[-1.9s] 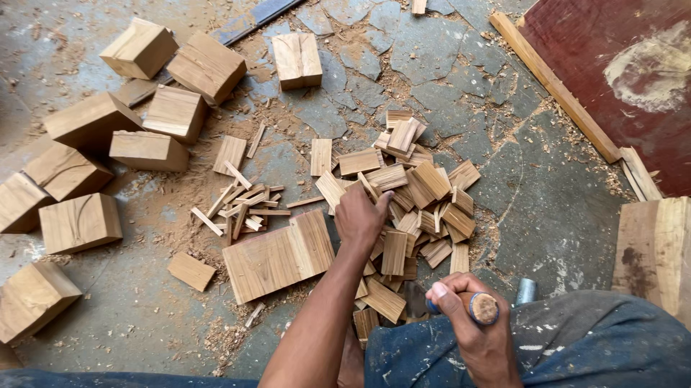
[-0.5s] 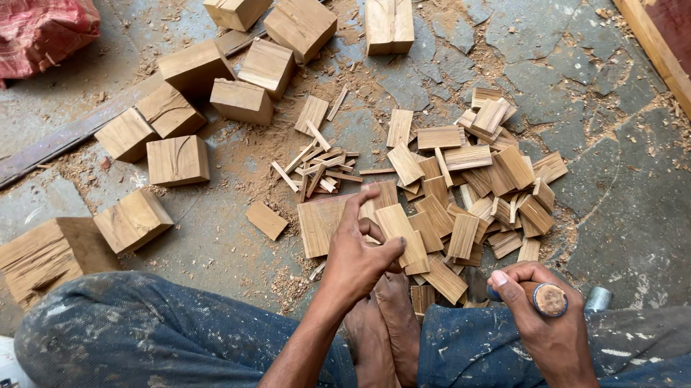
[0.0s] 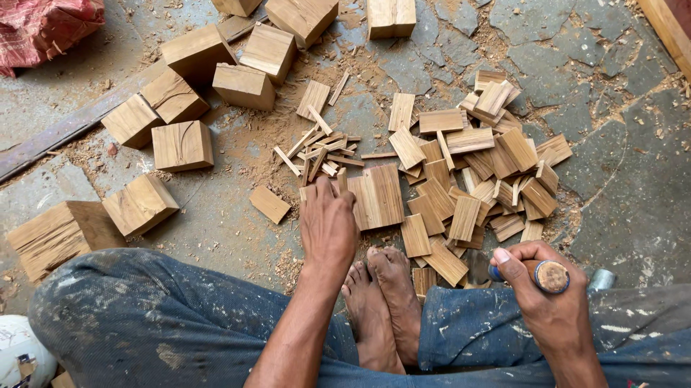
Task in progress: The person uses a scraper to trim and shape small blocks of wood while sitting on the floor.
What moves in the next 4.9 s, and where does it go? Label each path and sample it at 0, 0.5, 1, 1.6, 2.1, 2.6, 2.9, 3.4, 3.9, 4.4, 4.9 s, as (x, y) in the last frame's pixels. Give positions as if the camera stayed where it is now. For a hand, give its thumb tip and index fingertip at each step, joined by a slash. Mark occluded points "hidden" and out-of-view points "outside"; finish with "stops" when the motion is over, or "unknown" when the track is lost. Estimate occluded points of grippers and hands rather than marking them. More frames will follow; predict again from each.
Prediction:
wide scraper with wooden handle and blue collar: (499, 272) (491, 270) (493, 271) (450, 206) (413, 191) (409, 182) (403, 187) (410, 188) (405, 199) (429, 209) (426, 208)
small flat wooden slat: (341, 183) (329, 181) (344, 183) (353, 199) (357, 199) (358, 194) (356, 200) (359, 199) (359, 199) (360, 196) (364, 186)
left hand: (341, 207)/(344, 203) (337, 181)/(310, 173) (338, 199)/(347, 173) (346, 204)/(354, 192) (346, 204)/(356, 192) (346, 204)/(359, 192) (351, 205)/(358, 190) (354, 203)/(360, 192) (358, 202)/(356, 189) (354, 203)/(360, 188) (350, 185)/(351, 176)
right hand: (501, 254)/(500, 263) (487, 252)/(494, 266) (490, 253)/(492, 265) (435, 214)/(438, 215) (382, 180)/(391, 188) (383, 171)/(387, 179) (381, 171)/(383, 181) (374, 172)/(379, 179) (382, 181)/(387, 189) (434, 192)/(431, 200) (441, 184)/(439, 194)

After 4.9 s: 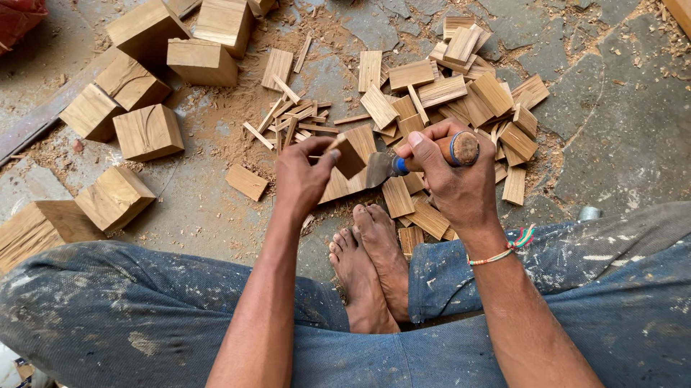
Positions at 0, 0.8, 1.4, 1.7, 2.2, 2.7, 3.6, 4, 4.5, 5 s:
small flat wooden slat: (345, 156) (348, 156) (346, 155) (361, 155) (341, 149) (347, 149) (355, 157) (345, 154) (355, 160) (350, 157)
left hand: (331, 157)/(331, 148) (333, 143)/(344, 147) (330, 147)/(338, 148) (339, 148)/(340, 139) (329, 143)/(337, 144) (331, 140)/(341, 140) (335, 160)/(338, 150) (344, 156)/(345, 148) (348, 149)/(348, 140) (347, 151)/(349, 142)

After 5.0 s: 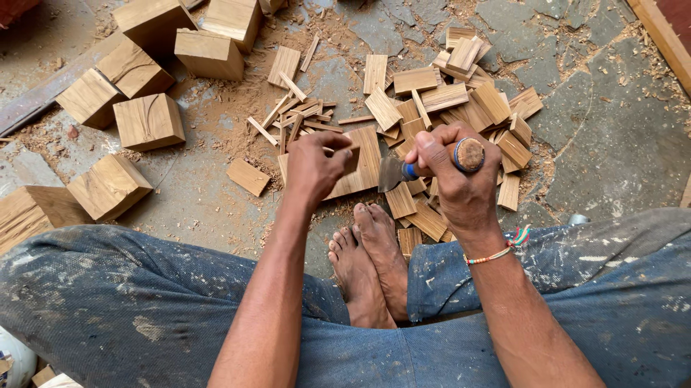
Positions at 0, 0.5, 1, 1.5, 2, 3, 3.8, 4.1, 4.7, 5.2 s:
wide scraper with wooden handle and blue collar: (413, 170) (395, 127) (381, 126) (435, 145) (427, 136) (382, 134) (389, 122) (388, 129) (390, 129) (385, 138)
small flat wooden slat: (349, 158) (353, 161) (352, 159) (352, 155) (360, 166) (356, 148) (350, 144) (347, 141) (341, 145) (342, 150)
left hand: (346, 153)/(349, 144) (351, 161)/(351, 157) (345, 158)/(353, 151) (353, 159)/(359, 144) (357, 160)/(362, 154) (343, 172)/(349, 165) (340, 163)/(345, 166) (340, 158)/(343, 156) (340, 163)/(343, 149) (343, 164)/(338, 165)
right hand: (423, 134)/(427, 155) (402, 70)/(411, 111) (378, 62)/(391, 103) (464, 80)/(465, 123) (456, 73)/(460, 116) (373, 74)/(389, 111) (353, 77)/(374, 104) (370, 89)/(379, 111) (368, 99)/(383, 129) (365, 100)/(383, 127)

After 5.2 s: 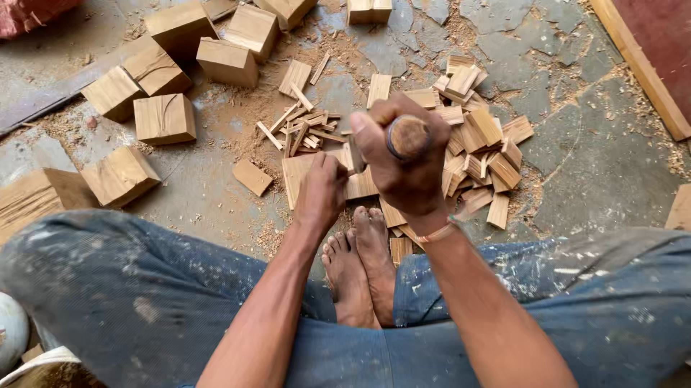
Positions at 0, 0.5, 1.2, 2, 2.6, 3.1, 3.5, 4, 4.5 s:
wide scraper with wooden handle and blue collar: (380, 147) (380, 133) (372, 135) (392, 142) (373, 138) (358, 117) (366, 128) (358, 117) (370, 132)
left hand: (343, 173)/(337, 174) (342, 168)/(338, 164) (340, 170)/(338, 165) (345, 173)/(347, 170) (349, 170)/(350, 167) (345, 167)/(347, 163) (345, 167)/(346, 162) (345, 167)/(346, 161) (352, 162)/(354, 161)
right hand: (364, 111)/(379, 136) (366, 103)/(380, 127) (351, 97)/(369, 124) (400, 99)/(410, 130) (371, 89)/(383, 122) (339, 52)/(339, 72) (350, 79)/(362, 103) (335, 52)/(339, 74) (355, 66)/(367, 91)

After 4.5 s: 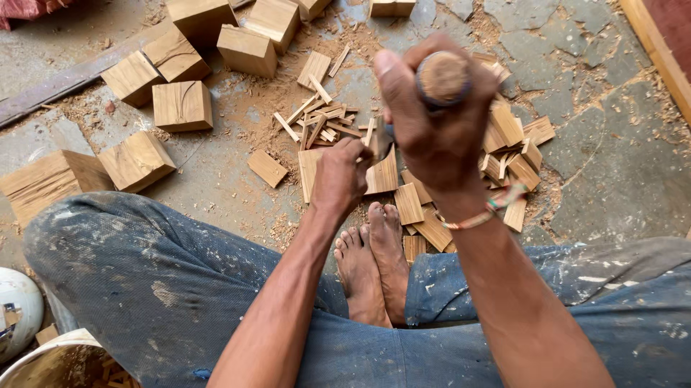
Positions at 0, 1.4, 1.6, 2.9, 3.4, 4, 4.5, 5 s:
wide scraper with wooden handle and blue collar: (396, 127) (389, 127) (388, 127) (388, 129) (391, 121) (400, 127) (379, 133) (380, 134)
right hand: (385, 59)/(396, 86) (393, 68)/(404, 103) (389, 71)/(401, 102) (390, 72)/(401, 108) (382, 70)/(398, 95) (414, 62)/(425, 100) (378, 77)/(391, 111) (379, 75)/(392, 113)

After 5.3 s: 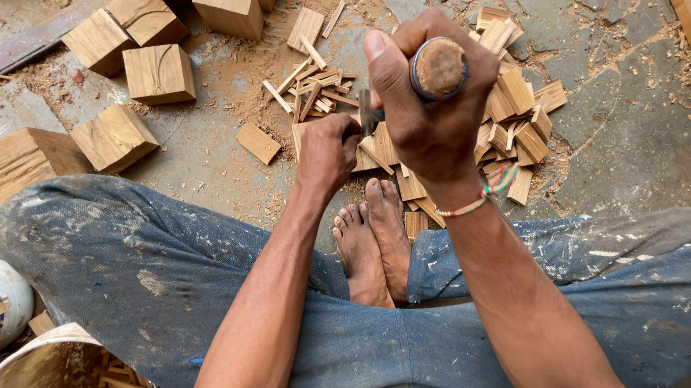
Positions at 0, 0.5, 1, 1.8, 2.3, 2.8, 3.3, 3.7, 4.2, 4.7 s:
wide scraper with wooden handle and blue collar: (382, 106) (375, 91) (383, 96) (382, 87) (389, 80) (406, 125) (551, 241) (520, 234) stops
small flat wooden slat: (356, 131) hidden hidden (348, 128) (344, 129) (341, 136) (346, 138) (349, 139) hidden hidden
thin pale wood strip: (403, 166) (403, 166) (403, 166) (403, 166) (403, 166) (403, 166) (403, 166) (403, 166) (403, 166) (401, 144)
thin wood strip: (377, 158) (377, 158) (377, 158) (377, 158) (377, 158) (377, 158) (377, 158) (332, 125) (280, 85) (268, 87)
thin wood strip: (365, 113) (365, 113) (365, 113) (365, 113) (365, 113) (365, 113) (365, 113) (353, 117) (281, 56) (257, 56)
left hand: (353, 133)/(359, 130) (351, 132)/(352, 129) (348, 133)/(349, 130) (344, 126)/(348, 122) (340, 128)/(343, 121) (330, 123)/(330, 122) (340, 138)/(338, 114) (336, 149)/(329, 141) (339, 138)/(312, 80) (383, 170)/(386, 167)
right hand: (377, 38)/(392, 83) (337, 39)/(355, 65) (355, 39)/(379, 72) (357, 19)/(368, 46) (356, 14)/(373, 40) (440, 76)/(428, 95) (642, 207)/(629, 241) (619, 209)/(603, 241) (609, 205)/(596, 233) (618, 207)/(604, 234)

